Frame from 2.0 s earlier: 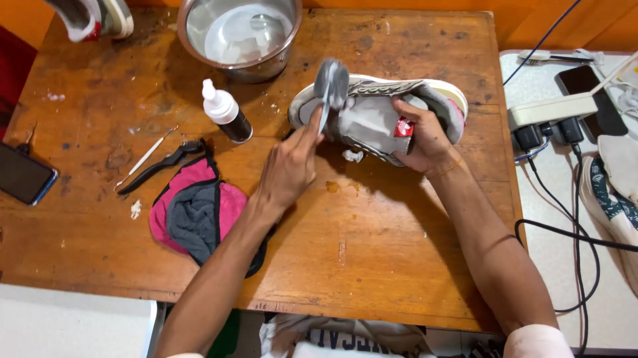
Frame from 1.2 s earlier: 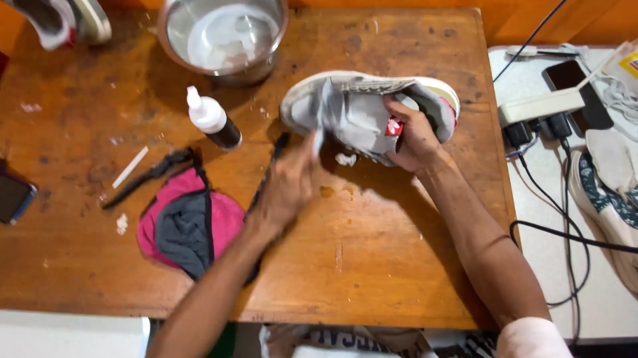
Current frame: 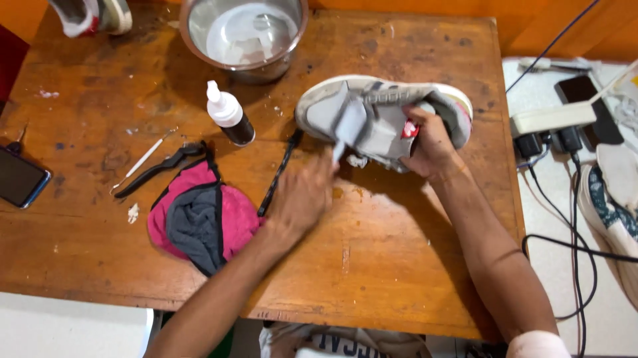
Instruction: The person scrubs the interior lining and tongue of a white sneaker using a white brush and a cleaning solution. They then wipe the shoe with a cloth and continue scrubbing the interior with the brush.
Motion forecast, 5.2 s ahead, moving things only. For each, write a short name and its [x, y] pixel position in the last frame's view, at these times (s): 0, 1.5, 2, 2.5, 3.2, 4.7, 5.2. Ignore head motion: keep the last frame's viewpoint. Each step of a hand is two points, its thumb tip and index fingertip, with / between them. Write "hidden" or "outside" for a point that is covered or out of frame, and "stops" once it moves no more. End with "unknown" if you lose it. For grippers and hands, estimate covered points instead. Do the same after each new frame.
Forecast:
grey and white sneaker with red tongue label: [385, 116] [377, 129] [375, 131] [374, 134] [372, 134] [362, 139] [358, 143]
long-handled white brush: [335, 159] [321, 163] [314, 164] [327, 165] [330, 164] [302, 175] [304, 178]
left hand: [336, 169]/[334, 155] [330, 163]/[334, 169] [320, 167]/[326, 175] [337, 165]/[342, 178] [341, 166]/[335, 180] [305, 180]/[305, 195] [309, 182]/[309, 197]
right hand: [395, 100]/[382, 100] [388, 112]/[383, 113] [388, 114]/[379, 116] [387, 122]/[375, 118] [385, 126]/[373, 120] [371, 123]/[359, 124] [369, 122]/[359, 126]

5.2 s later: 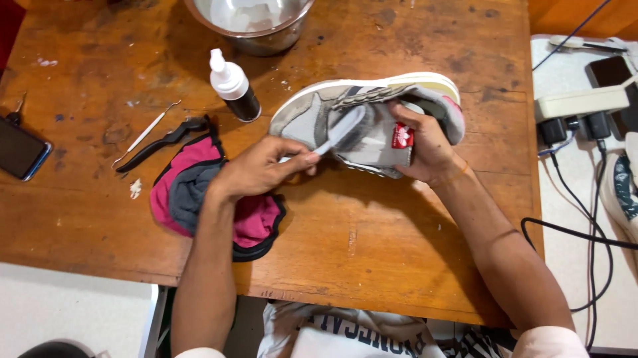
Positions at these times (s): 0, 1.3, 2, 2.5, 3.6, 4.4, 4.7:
long-handled white brush: [311, 156] [312, 150] [307, 154] [324, 148] [313, 153] [304, 152] [299, 148]
left hand: [316, 161]/[316, 176] [320, 156]/[319, 162] [316, 157]/[316, 169] [337, 152]/[336, 167] [321, 159]/[320, 159] [326, 146]/[338, 132] [319, 149]/[339, 124]

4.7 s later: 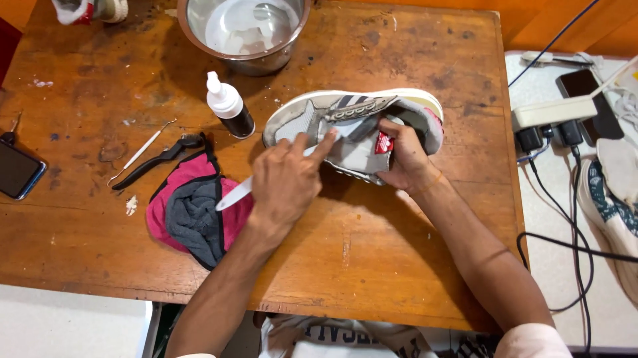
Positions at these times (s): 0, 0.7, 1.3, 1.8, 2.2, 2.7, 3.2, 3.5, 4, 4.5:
long-handled white brush: [294, 162] [299, 157] [283, 159] [297, 162] [284, 161] [288, 158] [283, 159] [293, 162] [279, 162] [302, 159]
left hand: [313, 163]/[332, 138] [314, 158]/[336, 145] [303, 161]/[313, 152] [320, 161]/[332, 147] [307, 161]/[318, 150] [314, 155]/[324, 145] [308, 160]/[316, 146] [317, 163]/[326, 149] [302, 159]/[314, 145] [323, 158]/[334, 142]

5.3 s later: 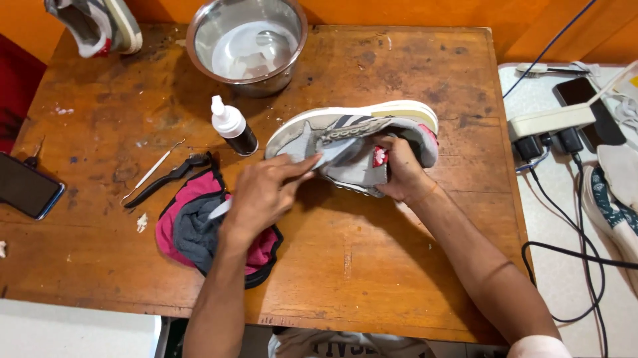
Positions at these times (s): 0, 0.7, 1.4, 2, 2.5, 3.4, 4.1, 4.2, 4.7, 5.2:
left hand: [308, 178]/[317, 165] [308, 181]/[317, 165] [309, 176]/[320, 162] [317, 175]/[326, 164] [303, 166]/[304, 162] [321, 167]/[319, 163] [321, 172]/[321, 169] [316, 173]/[317, 171] [302, 174]/[296, 176] [320, 167]/[307, 174]

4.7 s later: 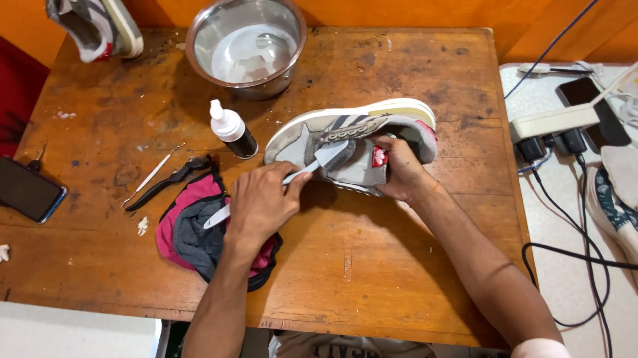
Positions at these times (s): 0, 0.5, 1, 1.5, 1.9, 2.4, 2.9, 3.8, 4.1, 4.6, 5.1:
long-handled white brush: [280, 183] [292, 177] [273, 182] [288, 178] [291, 177] [276, 188] [280, 183] [297, 193] [298, 193] [297, 192] [290, 188]
left hand: [301, 175]/[295, 177] [319, 169]/[306, 176] [300, 174]/[285, 182] [319, 169]/[303, 176] [320, 168]/[303, 175] [304, 177]/[289, 194] [304, 173]/[292, 189] [324, 188]/[317, 206] [326, 191]/[315, 205] [321, 183]/[312, 193] [314, 182]/[305, 196]

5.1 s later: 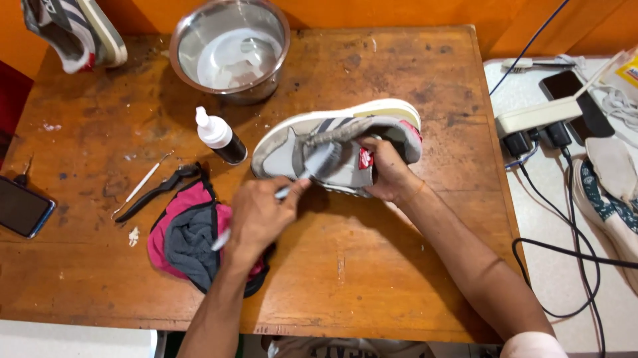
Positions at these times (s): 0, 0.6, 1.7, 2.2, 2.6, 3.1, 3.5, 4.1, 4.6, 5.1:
long-handled white brush: [278, 196] [280, 198] [275, 192] [277, 197] [276, 191] [248, 168] [245, 171] [243, 172] [268, 176] [241, 181]
left hand: [302, 189]/[294, 203] [305, 191]/[296, 208] [299, 186]/[289, 196] [299, 189]/[291, 209] [301, 186]/[294, 199] [258, 167]/[265, 156] [257, 175]/[277, 164] [258, 175]/[277, 161] [279, 186]/[302, 168] [260, 186]/[275, 176]
right hand: [351, 137]/[342, 142] [352, 137]/[342, 143] [347, 135]/[339, 142] [351, 138]/[344, 142] [346, 134]/[340, 136] [343, 165]/[333, 156] [344, 163]/[340, 157] [330, 154]/[332, 154] [330, 148]/[330, 146] [325, 153]/[330, 163]

